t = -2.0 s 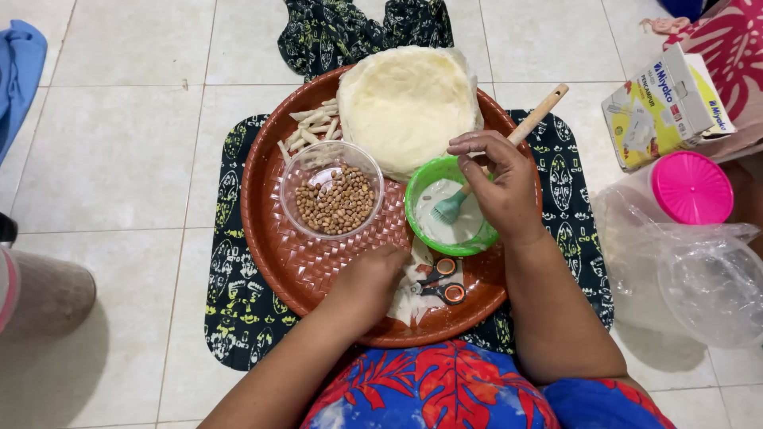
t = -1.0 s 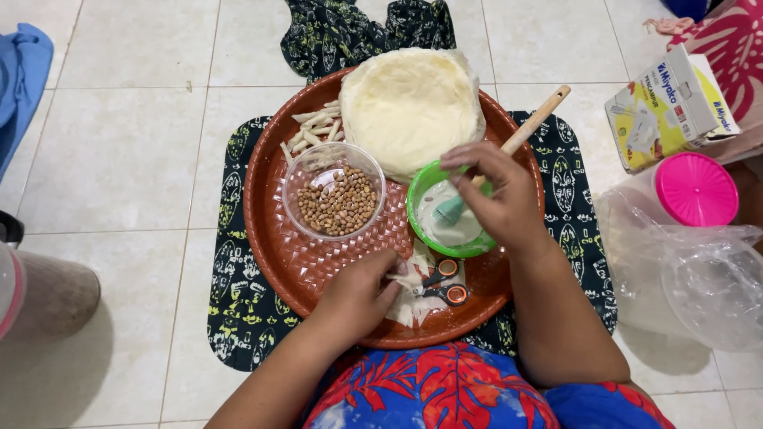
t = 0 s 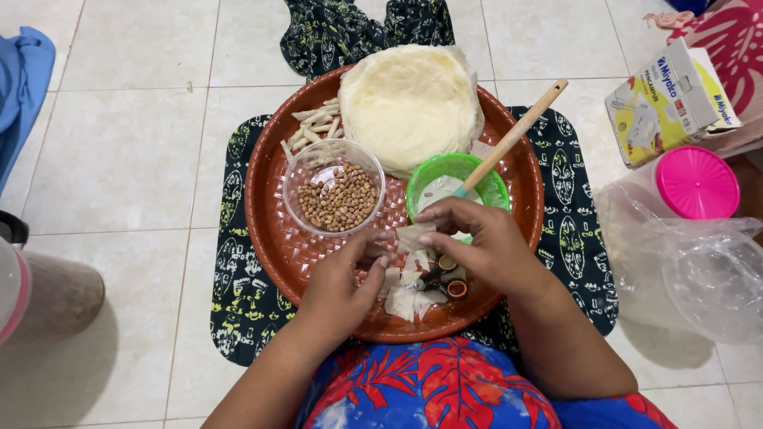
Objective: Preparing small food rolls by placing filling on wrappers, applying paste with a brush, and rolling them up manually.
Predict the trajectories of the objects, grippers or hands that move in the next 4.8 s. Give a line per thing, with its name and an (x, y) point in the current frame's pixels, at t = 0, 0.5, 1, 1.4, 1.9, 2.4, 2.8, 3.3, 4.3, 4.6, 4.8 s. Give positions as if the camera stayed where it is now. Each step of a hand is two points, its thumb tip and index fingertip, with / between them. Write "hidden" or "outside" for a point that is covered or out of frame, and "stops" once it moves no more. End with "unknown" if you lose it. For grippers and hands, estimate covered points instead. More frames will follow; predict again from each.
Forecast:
small pastry wrapper piece: (414, 237) (420, 231) (425, 217) (423, 223) (368, 238) (293, 206) (301, 203) (342, 170) (412, 155) stops
left hand: (381, 266)/(389, 238) (391, 261)/(396, 250) (394, 277)/(391, 266) (392, 297)/(407, 257) (366, 246)/(367, 232) (289, 218)/(290, 203) (301, 216)/(299, 196) (338, 178)/(335, 157) (405, 165)/(409, 146) stops
right hand: (426, 243)/(422, 219) (436, 225)/(432, 217) (438, 214)/(436, 197) (436, 218)/(429, 211) (388, 204)/(373, 194) (344, 190)/(340, 192) (341, 193)/(340, 195) (394, 154)/(394, 150) (424, 165)/(426, 167) (420, 172)/(424, 167) (421, 171)/(424, 167)

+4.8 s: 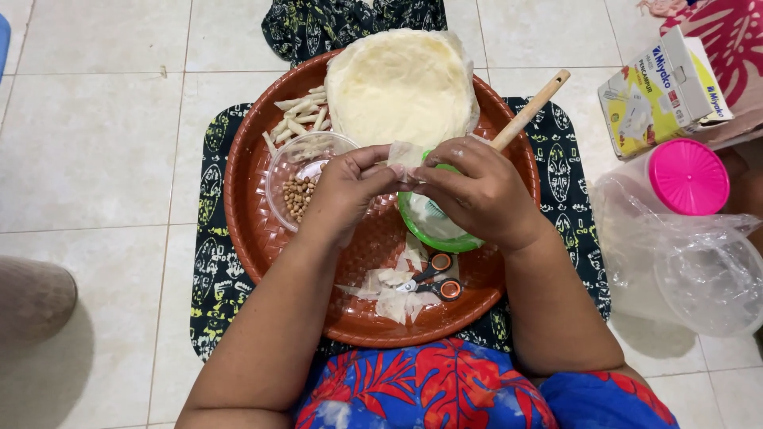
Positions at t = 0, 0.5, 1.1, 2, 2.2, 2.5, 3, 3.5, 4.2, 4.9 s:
small pastry wrapper piece: (405, 161) (403, 159) (402, 163) (402, 164) (404, 165) (408, 169) (407, 171) (408, 170) (408, 171) (410, 178)
left hand: (397, 173)/(401, 151) (406, 181)/(402, 149) (405, 182)/(404, 152) (403, 183)/(397, 138) (404, 183)/(402, 139) (411, 189)/(409, 144) (405, 184)/(402, 142) (399, 180)/(409, 138) (410, 189)/(412, 133) (408, 190)/(412, 134)
right hand: (414, 178)/(418, 174) (415, 175)/(414, 166) (418, 169)/(417, 172) (416, 173)/(417, 171) (417, 174)/(419, 172) (419, 177)/(422, 175) (415, 179)/(416, 176) (413, 174)/(414, 171) (415, 165)/(415, 167) (432, 164)/(421, 148)

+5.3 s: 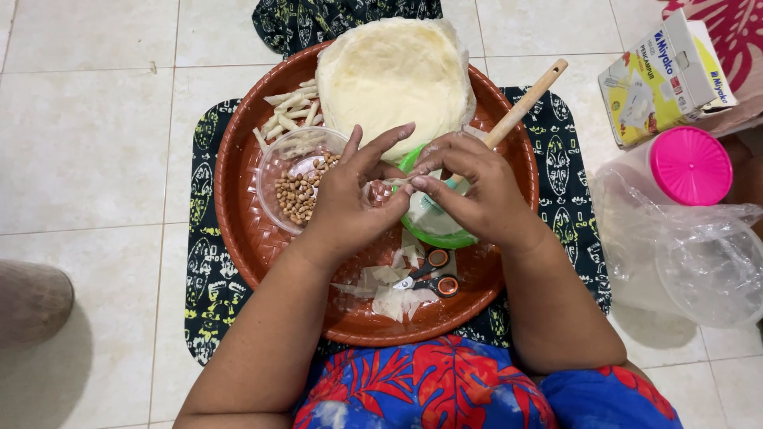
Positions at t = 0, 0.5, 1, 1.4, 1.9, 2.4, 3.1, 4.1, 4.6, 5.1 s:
wooden-handled teal silicone brush: (497, 133) (497, 133) (497, 133) (495, 135) (484, 133) (579, 133) (588, 142) (592, 142) (573, 151) (562, 124)
small pastry wrapper piece: (403, 182) (408, 170) (418, 147) (424, 135) (422, 163) (419, 170) (421, 174) (420, 177) (420, 181) (422, 175)
left hand: (404, 196)/(410, 132) (411, 184)/(391, 115) (429, 161)/(419, 139) (421, 145)/(423, 140) (419, 173)/(419, 165) (413, 179)/(408, 172) (415, 184)/(409, 175) (415, 191)/(409, 184) (416, 189)/(413, 182) (418, 182)/(415, 174)
right hand: (414, 181)/(414, 174) (418, 177)/(417, 167) (428, 158)/(428, 152) (484, 122)/(493, 101) (486, 125)/(485, 118) (598, 122)/(601, 109) (597, 133)/(607, 120) (593, 139)/(607, 126) (574, 148)/(574, 139) (575, 104)/(578, 97)

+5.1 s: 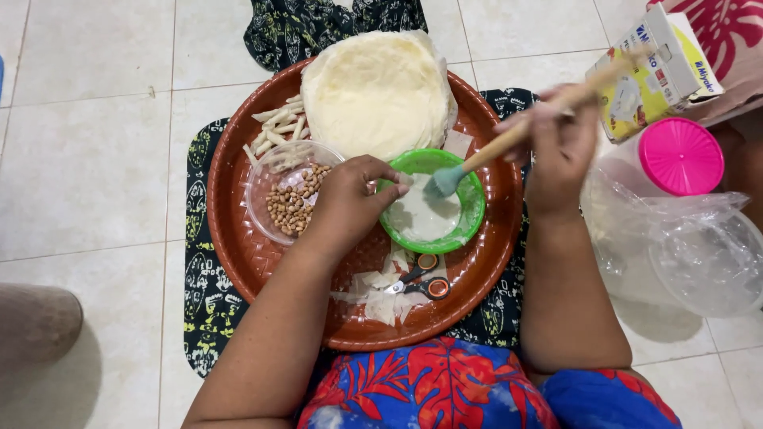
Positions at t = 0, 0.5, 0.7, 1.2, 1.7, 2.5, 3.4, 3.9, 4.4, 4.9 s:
wooden-handled teal silicone brush: (534, 124) (472, 146) stops
small pastry wrapper piece: (404, 182) (405, 174) (404, 173) (407, 171) (406, 174) (401, 174) (400, 172) (398, 174) (396, 189) (382, 176)
left hand: (400, 190)/(398, 182) (408, 184)/(402, 175) (406, 184)/(400, 176) (406, 184)/(401, 179) (407, 184)/(400, 178) (414, 188)/(396, 179) (414, 183)/(394, 176) (412, 179)/(391, 175) (409, 200)/(397, 184) (392, 188)/(384, 175)
right hand: (546, 103)/(549, 96) (492, 112)/(516, 88) (496, 112)/(498, 92) (422, 173)/(421, 168) (415, 178)/(418, 175) (419, 181)/(409, 177) (423, 187)/(405, 176) (424, 182)/(407, 174) (461, 153)/(456, 153) (457, 146)/(450, 141)

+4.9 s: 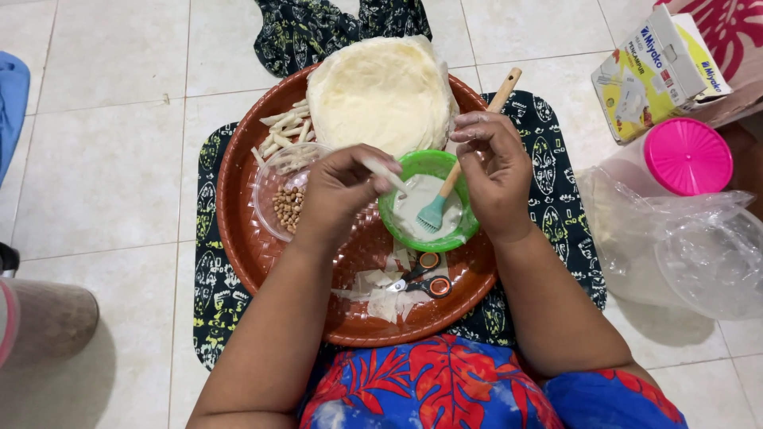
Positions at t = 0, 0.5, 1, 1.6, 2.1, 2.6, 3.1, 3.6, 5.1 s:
small pastry wrapper piece: (385, 174) (257, 109) (281, 116) (275, 119) stops
small pastry wrapper piece: hidden hidden hidden hidden hidden hidden (376, 280) (360, 255) (391, 193)
left hand: (394, 186)/(386, 174) (258, 111)/(249, 107) (279, 109)/(263, 110) (369, 293)/(383, 271) (330, 286)/(342, 255) (380, 294)/(375, 265) (381, 294)/(381, 276) (353, 254)/(356, 242) (382, 192)/(385, 174)
right hand: (459, 145)/(452, 139) (462, 155)/(455, 139) (462, 155)/(457, 141) (468, 146)/(464, 139) (447, 289)/(428, 281) (402, 250)/(394, 249) (321, 187)/(317, 190) (320, 175)/(319, 181) (399, 200)/(404, 202)

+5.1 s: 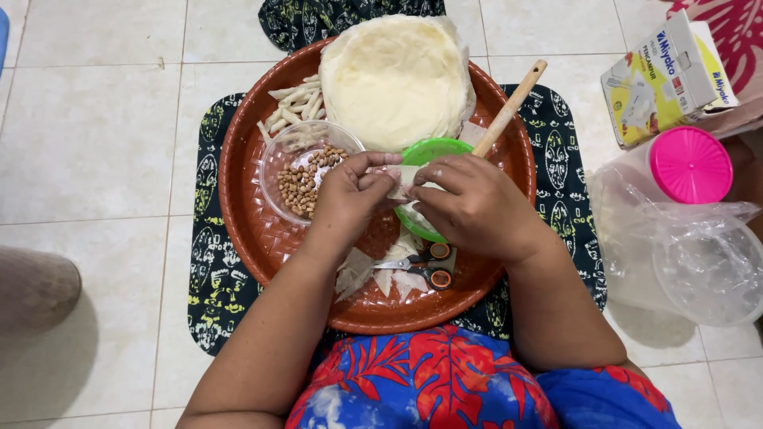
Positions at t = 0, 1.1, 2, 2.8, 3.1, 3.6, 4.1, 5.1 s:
small pastry wrapper piece: (402, 182) (407, 188) (406, 187) (401, 190) (400, 194) (403, 193) (402, 192) (410, 203)
left hand: (390, 180)/(395, 163) (405, 201)/(406, 168) (392, 196)/(401, 159) (401, 201)/(406, 151) (396, 204)/(402, 159) (400, 206)/(409, 162) (400, 208)/(409, 155) (403, 218)/(419, 159)
right hand: (412, 190)/(417, 193) (413, 189)/(419, 190) (410, 190)/(418, 197) (407, 191)/(403, 183) (409, 195)/(406, 190) (413, 193)/(413, 196) (411, 184)/(411, 182) (418, 200)/(415, 200)

